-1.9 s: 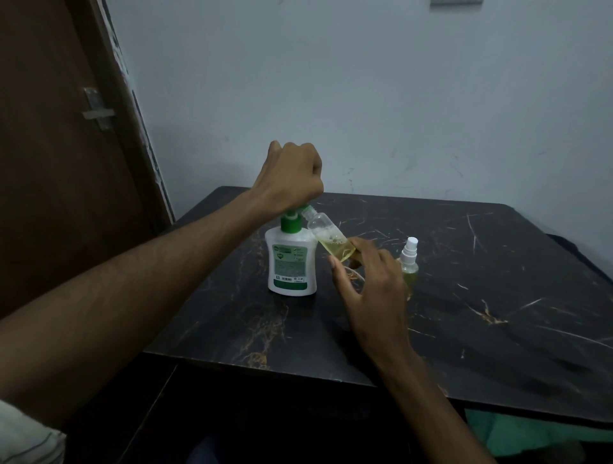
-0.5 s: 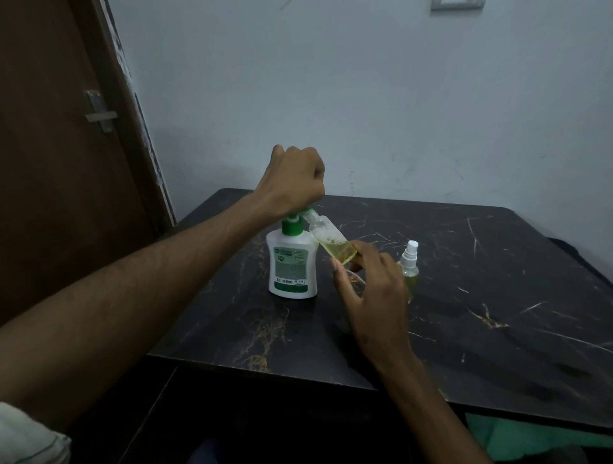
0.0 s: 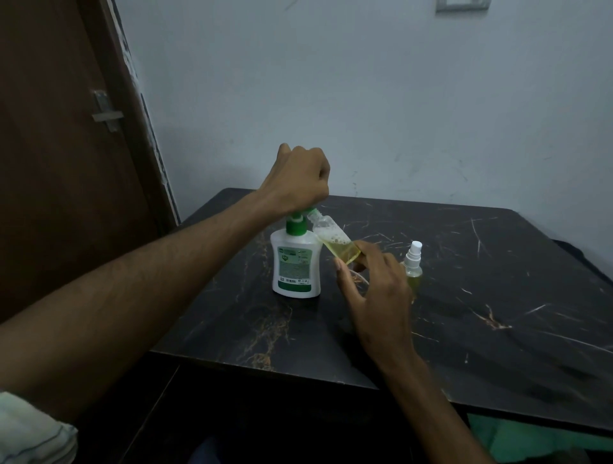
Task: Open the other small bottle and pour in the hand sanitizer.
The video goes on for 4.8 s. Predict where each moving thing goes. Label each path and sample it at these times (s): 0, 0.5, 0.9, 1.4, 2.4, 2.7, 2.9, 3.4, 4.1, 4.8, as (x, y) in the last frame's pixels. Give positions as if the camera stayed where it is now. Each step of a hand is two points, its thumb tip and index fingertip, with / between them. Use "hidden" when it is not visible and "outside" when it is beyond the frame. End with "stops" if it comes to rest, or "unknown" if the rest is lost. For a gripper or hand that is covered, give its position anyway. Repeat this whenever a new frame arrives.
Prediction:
right hand: (341, 263)/(350, 249) (342, 263)/(351, 249) (342, 262)/(351, 249) (342, 263)/(350, 249) (341, 263)/(350, 248) (340, 263)/(349, 247) (338, 264)/(350, 246) (339, 264)/(349, 246) (330, 257)/(340, 239) (325, 260)/(337, 245)

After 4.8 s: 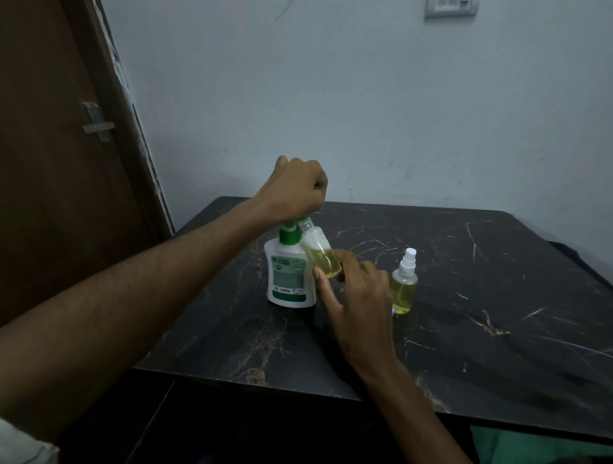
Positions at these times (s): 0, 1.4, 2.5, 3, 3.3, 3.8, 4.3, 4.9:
left hand: (306, 192)/(312, 206) (307, 193)/(314, 206) (303, 188)/(309, 202) (303, 190)/(309, 201) (302, 189)/(308, 201) (301, 188)/(308, 201) (298, 185)/(305, 194) (299, 189)/(305, 201)

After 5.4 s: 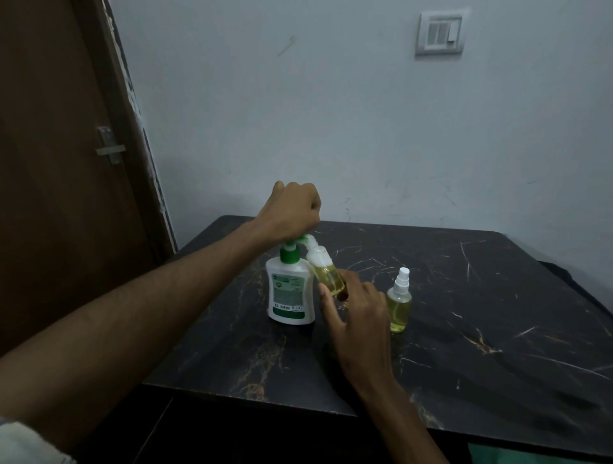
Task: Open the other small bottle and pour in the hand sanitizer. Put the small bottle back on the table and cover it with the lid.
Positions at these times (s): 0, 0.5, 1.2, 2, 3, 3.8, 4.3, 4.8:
small clear bottle of foamy yellow liquid: (325, 270) (324, 270) (335, 263) (352, 286) (332, 327) (333, 329) (332, 329) hidden
blue spray cap with tube: hidden hidden hidden hidden (376, 322) (370, 316) (364, 329) hidden
left hand: (301, 210)/(308, 221) (303, 211)/(308, 221) (294, 206)/(300, 211) (338, 243)/(338, 236) (340, 336)/(334, 319) (341, 342)/(335, 323) (341, 343)/(335, 324) unknown
right hand: (324, 290)/(332, 274) (323, 291)/(331, 274) (334, 279)/(334, 277) (347, 303)/(348, 299) (391, 338)/(392, 316) (373, 327)/(380, 330) (365, 335)/(377, 335) unknown

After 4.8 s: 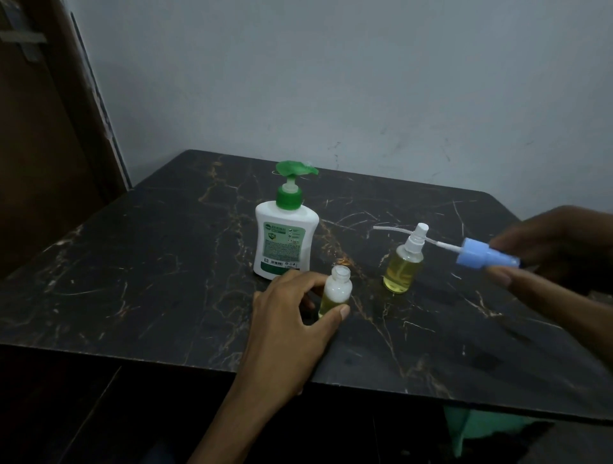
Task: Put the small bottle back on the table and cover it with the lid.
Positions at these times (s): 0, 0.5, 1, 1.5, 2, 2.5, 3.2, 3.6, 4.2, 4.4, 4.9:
blue spray cap with tube: hidden hidden hidden hidden (355, 281) (353, 278) (351, 272) (346, 269) (348, 270) (349, 268) (348, 261)

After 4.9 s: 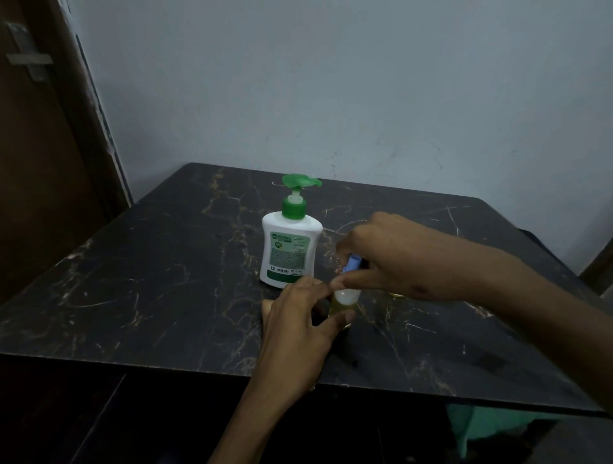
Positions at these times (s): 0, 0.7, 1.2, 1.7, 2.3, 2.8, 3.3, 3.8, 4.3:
small clear bottle of foamy yellow liquid: (344, 300) (344, 298) (344, 299) (345, 302) (344, 301) (343, 303) (365, 277) (376, 246) (374, 239)
blue spray cap with tube: (352, 266) (352, 275) (352, 273) (355, 266) (350, 272) (353, 271) (372, 251) (381, 225) (379, 216)
small spray bottle with white cap: (396, 294) (396, 294) (396, 294) (396, 294) (396, 294) (396, 294) (396, 294) (414, 247) (411, 237)
left hand: (357, 308)/(350, 291) (358, 306)/(352, 281) (359, 307)/(350, 288) (353, 307)/(342, 282) (353, 308)/(351, 288) (353, 310)/(354, 288) (374, 287)/(370, 274) (378, 255)/(375, 243) (373, 254)/(363, 222)
right hand: (329, 283)/(356, 278) (342, 245)/(339, 242) (358, 285)/(336, 278) (315, 274)/(361, 274) (337, 281)/(348, 278) (342, 283)/(369, 282) (409, 293)/(423, 260) (390, 269)/(398, 251) (391, 261)/(401, 234)

